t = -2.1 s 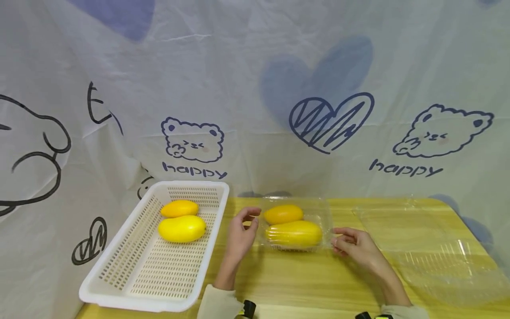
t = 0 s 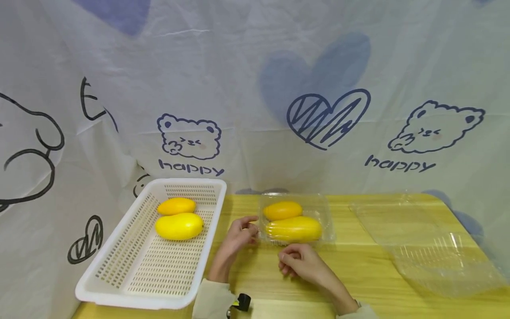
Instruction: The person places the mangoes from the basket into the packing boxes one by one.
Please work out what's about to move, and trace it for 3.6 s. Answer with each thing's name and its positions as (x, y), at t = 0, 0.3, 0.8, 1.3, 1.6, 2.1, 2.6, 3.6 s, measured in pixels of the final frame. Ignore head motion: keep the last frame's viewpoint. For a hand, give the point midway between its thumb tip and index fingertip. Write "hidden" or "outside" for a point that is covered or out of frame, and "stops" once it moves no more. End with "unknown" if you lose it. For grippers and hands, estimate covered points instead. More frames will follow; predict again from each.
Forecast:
right hand: (276, 251) (265, 247) (259, 240) (259, 233) (258, 232) (259, 233) (261, 237) (324, 238)

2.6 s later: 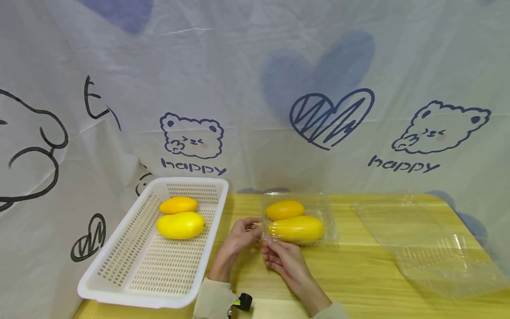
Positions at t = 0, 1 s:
right hand: (263, 237) (327, 238)

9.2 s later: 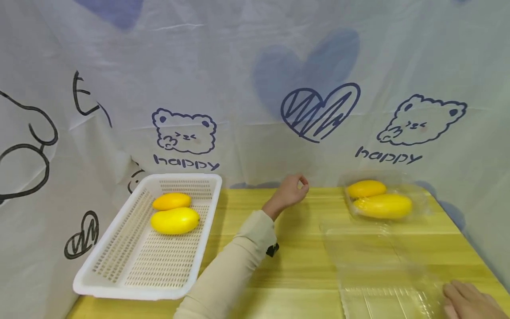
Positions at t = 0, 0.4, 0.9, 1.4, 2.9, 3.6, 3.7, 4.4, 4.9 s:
open clear plastic clamshell box: (379, 276) (366, 276) (344, 277) (327, 263) (306, 235) stops
left hand: (304, 185) (278, 174) (254, 170) (219, 178) (186, 216) (183, 221) (182, 221) (184, 220) (186, 214)
right hand: (440, 296) (424, 295) (401, 290) (375, 273) (341, 234) stops

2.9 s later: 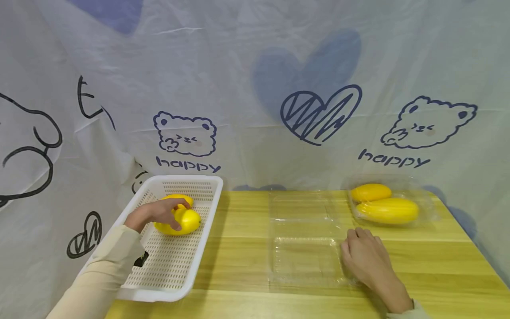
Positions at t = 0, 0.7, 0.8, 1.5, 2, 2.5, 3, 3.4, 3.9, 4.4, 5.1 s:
large yellow mango: (178, 222) (176, 224) (175, 224) (173, 225) (172, 224) (173, 211) (184, 205) (196, 200) (207, 205) (219, 203) (237, 208)
left hand: (187, 217) (183, 222) (183, 222) (185, 221) (187, 216) (191, 203) (201, 195) (209, 180) (216, 182) (220, 178) (238, 185)

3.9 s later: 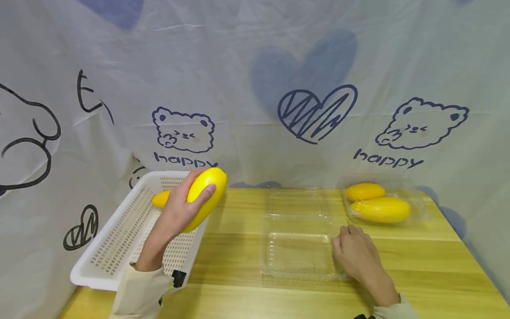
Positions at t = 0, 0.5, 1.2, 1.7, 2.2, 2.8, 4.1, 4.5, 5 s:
large yellow mango: (203, 198) (216, 197) (233, 205) (244, 208) (259, 212) (279, 219) (302, 249) (303, 254) (303, 261)
left hand: (213, 178) (217, 174) (235, 181) (245, 185) (263, 191) (279, 203) (302, 238) (305, 245) (307, 252)

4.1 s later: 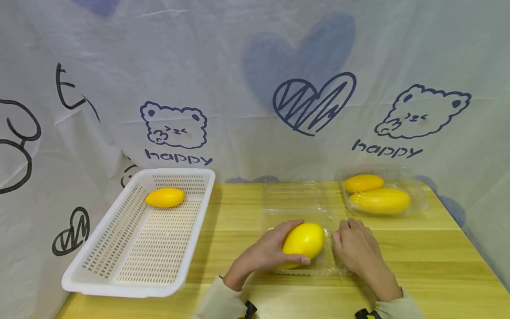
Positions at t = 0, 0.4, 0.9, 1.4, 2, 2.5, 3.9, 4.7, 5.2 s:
large yellow mango: (301, 245) (302, 249) (303, 256) (303, 257) (303, 256) (302, 256) stops
left hand: (301, 234) (304, 241) (306, 248) (306, 248) (305, 248) (298, 237) (201, 185) (182, 180) (178, 192)

